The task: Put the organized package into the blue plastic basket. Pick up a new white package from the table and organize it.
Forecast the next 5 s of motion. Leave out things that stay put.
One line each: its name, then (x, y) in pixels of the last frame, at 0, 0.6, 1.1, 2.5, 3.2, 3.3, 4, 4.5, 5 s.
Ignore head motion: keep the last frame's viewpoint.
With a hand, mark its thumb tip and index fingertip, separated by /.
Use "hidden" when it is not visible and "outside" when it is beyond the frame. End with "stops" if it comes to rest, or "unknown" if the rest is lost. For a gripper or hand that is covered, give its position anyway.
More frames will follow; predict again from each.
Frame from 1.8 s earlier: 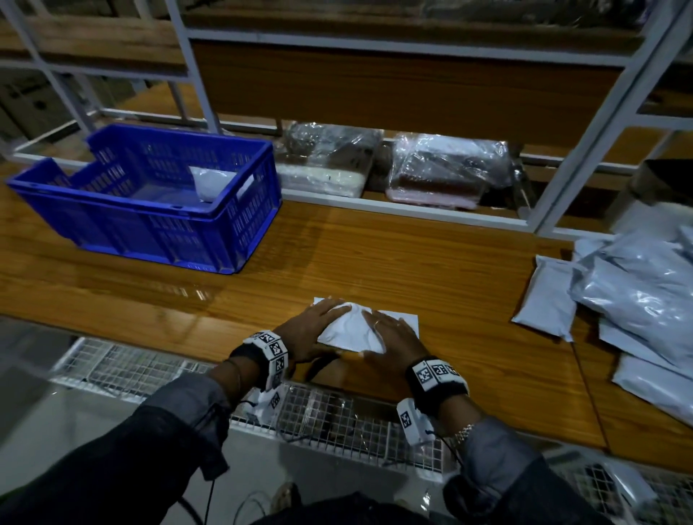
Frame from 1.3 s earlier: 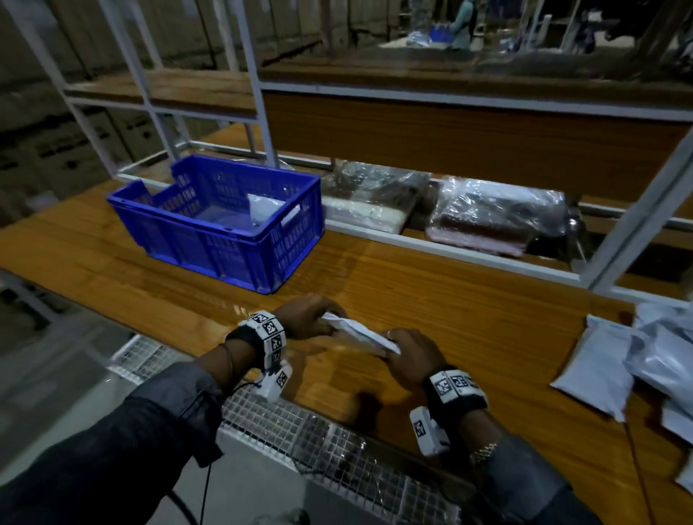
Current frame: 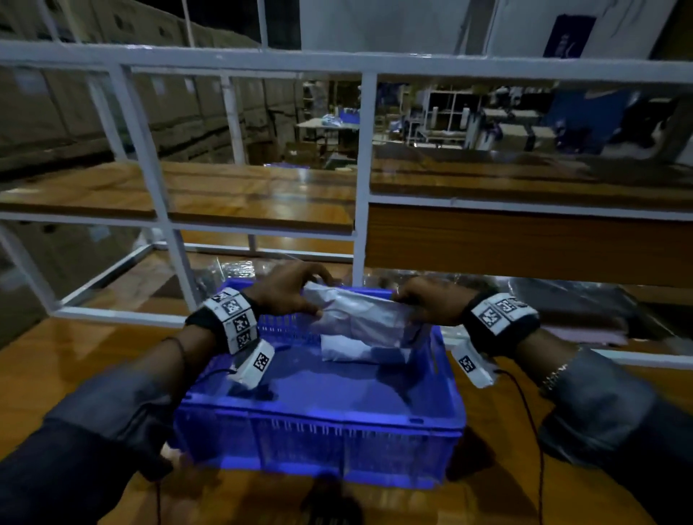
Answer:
white plastic package: (361, 315) (369, 338) (369, 350) (381, 362) stops
left hand: (323, 316)/(332, 287) (334, 341)/(332, 327) (333, 352)/(328, 337) (403, 342)/(386, 327) outside/(664, 507) outside outside outside outside
right hand: (406, 318)/(396, 312) (411, 336)/(408, 323) (404, 348)/(396, 328) (451, 355)/(449, 340) outside outside outside outside outside

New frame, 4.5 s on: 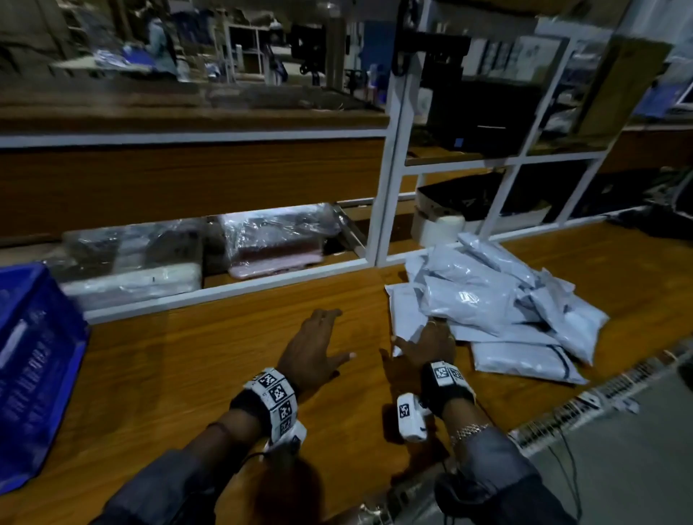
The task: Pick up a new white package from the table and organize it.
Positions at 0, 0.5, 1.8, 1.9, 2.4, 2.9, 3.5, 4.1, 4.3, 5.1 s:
white plastic package: (406, 314) (393, 320) (253, 433) (256, 432) (262, 431) (260, 435) (264, 434) stops
left hand: (354, 353)/(342, 310) (349, 361)/(328, 322) (233, 434)/(234, 408) (239, 431)/(236, 410) (247, 433)/(242, 413) (232, 434)/(220, 408) (249, 433)/(245, 413) (233, 434)/(221, 407) (233, 435)/(222, 408) (251, 424)/(248, 406)
right hand: (391, 334)/(431, 321) (377, 354)/(402, 338) (260, 409)/(259, 391) (265, 410)/(264, 390) (265, 415)/(266, 393) (281, 417)/(293, 381) (259, 427)/(262, 395) (277, 412)/(287, 380) (276, 412)/(288, 381) (267, 418)/(268, 388)

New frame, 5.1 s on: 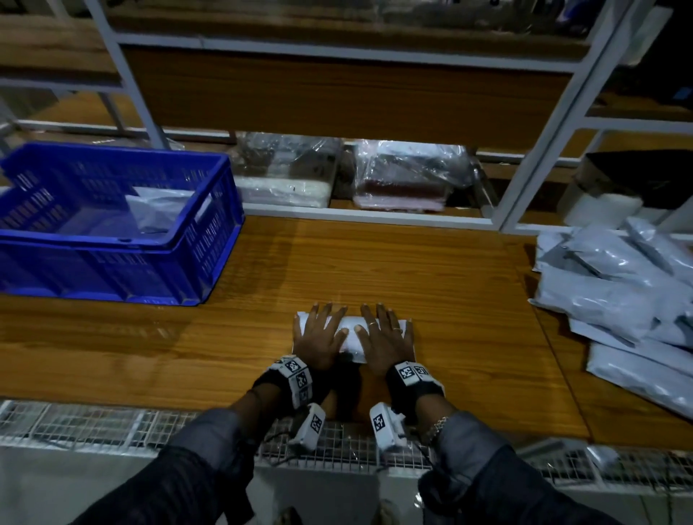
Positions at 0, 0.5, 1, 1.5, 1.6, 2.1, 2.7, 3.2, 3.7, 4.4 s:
left hand: (345, 326)/(345, 313) (336, 360)/(337, 319) (326, 331)/(315, 319) (337, 335)/(336, 323) (337, 336)/(337, 321) (338, 331)/(329, 312) (341, 330)/(335, 321) (344, 334)/(340, 318) (323, 328)/(318, 307) (347, 337)/(342, 313)
right hand: (358, 328)/(365, 305) (379, 363)/(372, 321) (375, 335)/(388, 324) (354, 338)/(359, 326) (354, 339)/(360, 324) (370, 327)/(384, 306) (367, 325)/(385, 307) (357, 326)/(375, 317) (377, 329)/(400, 309) (357, 329)/(381, 318)

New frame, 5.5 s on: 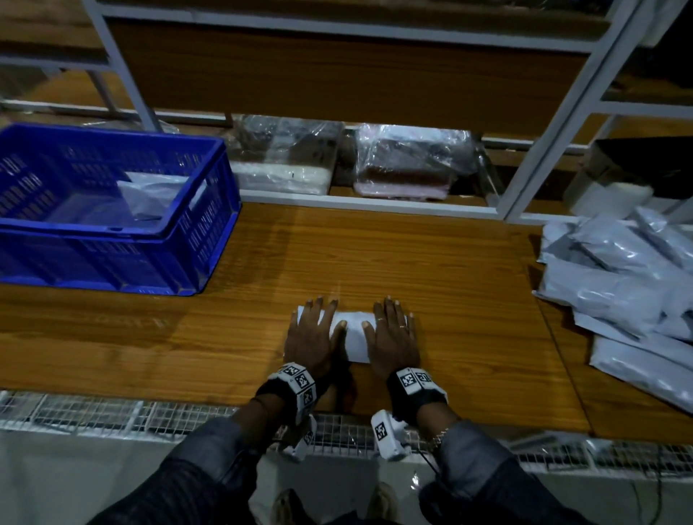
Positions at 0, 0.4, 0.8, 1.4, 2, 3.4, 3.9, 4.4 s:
white plastic package: (354, 336) (358, 336) (354, 336) (356, 338) (351, 321) (351, 314) stops
left hand: (341, 321)/(333, 303) (339, 319)/(337, 306) (340, 323)/(339, 298) (344, 361)/(336, 314) (318, 308)/(302, 294) (348, 308)/(341, 290) (346, 315)/(343, 309) (340, 314)/(331, 287)
right hand: (368, 322)/(378, 303) (377, 320)/(390, 299) (373, 322)/(383, 297) (373, 360)/(370, 310) (386, 308)/(393, 283) (363, 307)/(370, 284) (351, 316)/(352, 295) (363, 314)/(373, 288)

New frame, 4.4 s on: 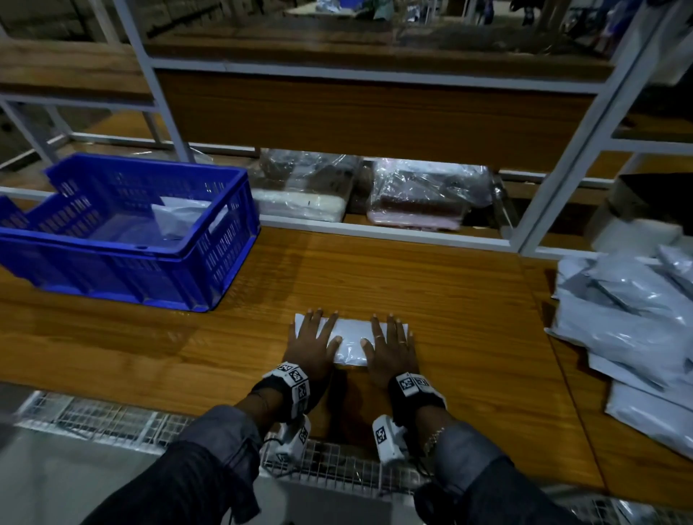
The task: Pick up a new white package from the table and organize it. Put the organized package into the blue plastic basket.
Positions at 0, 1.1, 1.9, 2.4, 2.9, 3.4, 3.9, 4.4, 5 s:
white plastic package: (351, 340) (347, 344) (336, 347) (248, 278) (104, 165) (146, 188) (176, 218) (188, 222) (178, 226)
left hand: (340, 338)/(335, 312) (338, 352)/(330, 320) (302, 358)/(314, 339) (202, 288)/(195, 278) (69, 166)/(62, 151) (121, 191)/(117, 182) (155, 226)/(139, 203) (169, 230)/(169, 211) (155, 180)/(149, 170)
right hand: (364, 340)/(376, 315) (355, 363)/(370, 323) (371, 354)/(363, 340) (297, 283)/(305, 275) (165, 177)/(161, 153) (193, 197)/(200, 186) (211, 221)/(222, 204) (215, 224)/(220, 204) (181, 183)/(192, 170)

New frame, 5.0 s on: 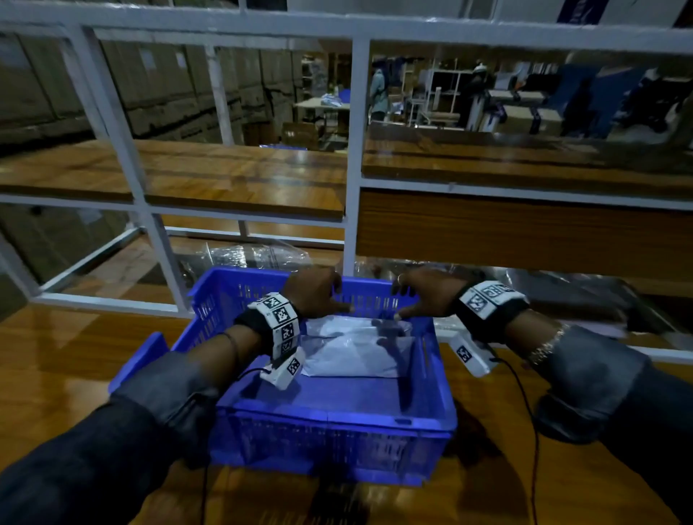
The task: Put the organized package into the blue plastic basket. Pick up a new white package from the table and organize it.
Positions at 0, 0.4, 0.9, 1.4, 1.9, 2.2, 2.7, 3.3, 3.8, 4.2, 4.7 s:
left hand: (355, 310)/(336, 295) (418, 318)/(399, 316) (670, 499)/(632, 489) outside outside outside outside outside outside outside/(684, 519) outside/(671, 524)
right hand: (396, 316)/(395, 296) (482, 358)/(475, 332) outside outside outside outside outside outside outside outside outside

